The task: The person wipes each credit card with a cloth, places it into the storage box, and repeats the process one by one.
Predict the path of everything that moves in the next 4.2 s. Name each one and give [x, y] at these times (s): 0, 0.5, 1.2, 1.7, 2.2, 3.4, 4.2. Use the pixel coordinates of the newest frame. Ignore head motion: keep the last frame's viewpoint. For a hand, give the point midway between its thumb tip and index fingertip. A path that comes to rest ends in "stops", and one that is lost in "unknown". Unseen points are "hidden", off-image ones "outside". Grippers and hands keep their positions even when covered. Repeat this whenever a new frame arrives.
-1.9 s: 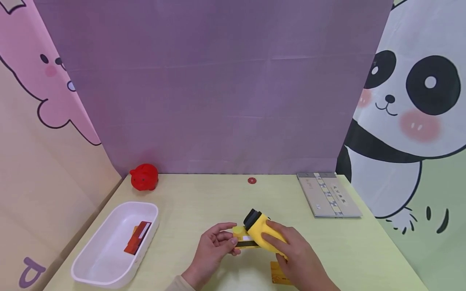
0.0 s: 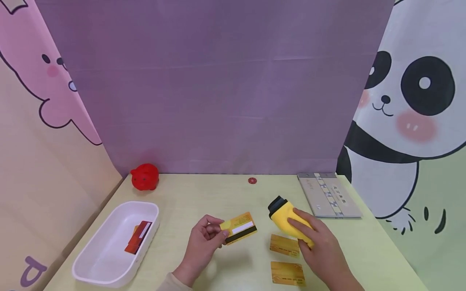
yellow and black handheld scanner: [288, 220] [309, 216] [312, 216] [312, 216] [311, 217] [315, 216] [323, 215]
gold credit card: [238, 228] [195, 207] [143, 212] [136, 222] [136, 227] [140, 231] [140, 231]
left hand: [235, 224] [193, 208] [145, 211] [139, 220] [142, 225] [157, 211] [218, 210]
right hand: [301, 226] [319, 221] [322, 221] [322, 220] [321, 221] [324, 220] [333, 218]

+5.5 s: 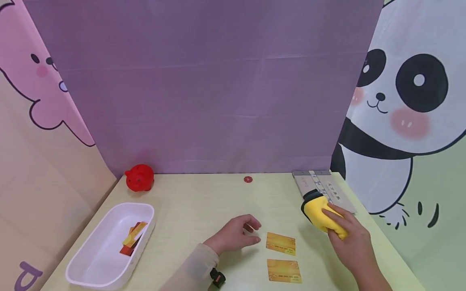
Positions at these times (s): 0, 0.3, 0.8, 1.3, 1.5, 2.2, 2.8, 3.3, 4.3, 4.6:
yellow and black handheld scanner: [321, 213] [320, 214] [319, 214] [318, 214] [317, 214] [314, 215] [301, 215] [272, 211] [255, 227] [260, 226]
gold credit card: [281, 243] [281, 243] [282, 244] [279, 242] [278, 242] [268, 238] [242, 231] stops
left hand: [268, 229] [277, 235] [283, 237] [277, 237] [276, 238] [268, 228] [240, 223] [240, 228] stops
right hand: [331, 216] [330, 216] [329, 215] [327, 216] [326, 217] [323, 217] [310, 219] [282, 215] [268, 233] [272, 232]

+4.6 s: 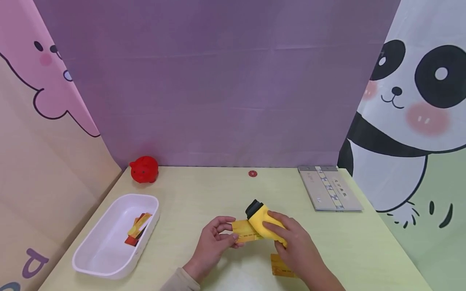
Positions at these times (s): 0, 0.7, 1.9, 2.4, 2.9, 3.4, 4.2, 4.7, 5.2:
yellow and black handheld scanner: [265, 222] [263, 223] [277, 212] [278, 211] [278, 211] [266, 220] [261, 223] [266, 220] [273, 217]
gold credit card: [247, 230] [247, 231] [245, 225] [242, 227] [241, 222] [245, 226] [245, 228] [245, 225] [242, 223]
right hand: [277, 229] [275, 232] [289, 218] [289, 217] [289, 217] [278, 227] [274, 233] [277, 231] [285, 226]

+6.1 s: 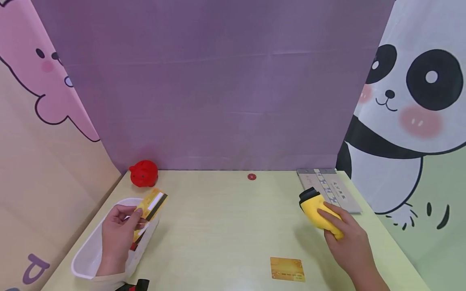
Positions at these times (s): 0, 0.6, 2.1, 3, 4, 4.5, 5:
yellow and black handheld scanner: [318, 211] [321, 212] [321, 213] [326, 212] [336, 211] stops
gold credit card: [151, 205] [134, 217] [137, 230] [131, 234] stops
left hand: [153, 207] [139, 217] [147, 226] [183, 208] [274, 241] [290, 258] [291, 263]
right hand: [327, 216] [331, 216] [331, 217] [336, 215] [346, 214] stops

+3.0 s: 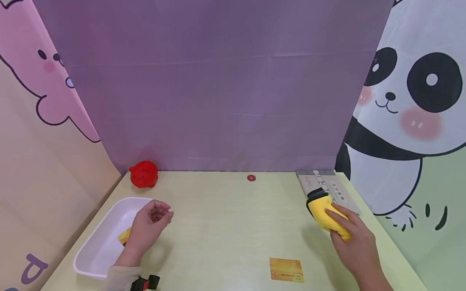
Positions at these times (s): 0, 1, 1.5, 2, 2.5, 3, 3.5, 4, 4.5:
yellow and black handheld scanner: [325, 213] [334, 211] [334, 212] [333, 213] [331, 213] [330, 214] [327, 214] [323, 215] [313, 214]
gold credit card: [286, 270] [286, 270] [288, 270] [288, 270] [288, 270] [286, 268] [280, 259] [269, 250] [258, 246]
left hand: [183, 209] [273, 242] [289, 259] [290, 263] [290, 264] [288, 262] [282, 246] [270, 237] [257, 236]
right hand: [334, 216] [344, 215] [343, 214] [342, 215] [341, 215] [339, 216] [336, 217] [331, 217] [321, 219]

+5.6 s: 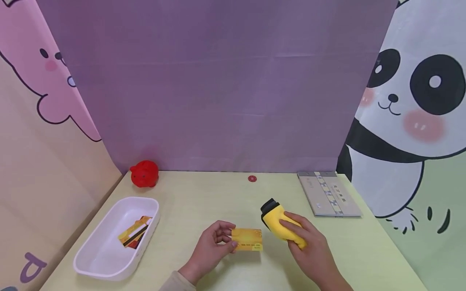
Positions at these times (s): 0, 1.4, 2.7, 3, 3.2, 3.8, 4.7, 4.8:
yellow and black handheld scanner: [281, 222] [265, 232] [280, 222] [279, 223] [279, 223] [275, 224] [263, 232] [264, 231]
gold credit card: [247, 239] [247, 238] [247, 238] [239, 228] [239, 229] [246, 231] [247, 236] [247, 236]
right hand: [292, 227] [277, 240] [291, 228] [292, 228] [291, 229] [287, 230] [276, 240] [278, 239]

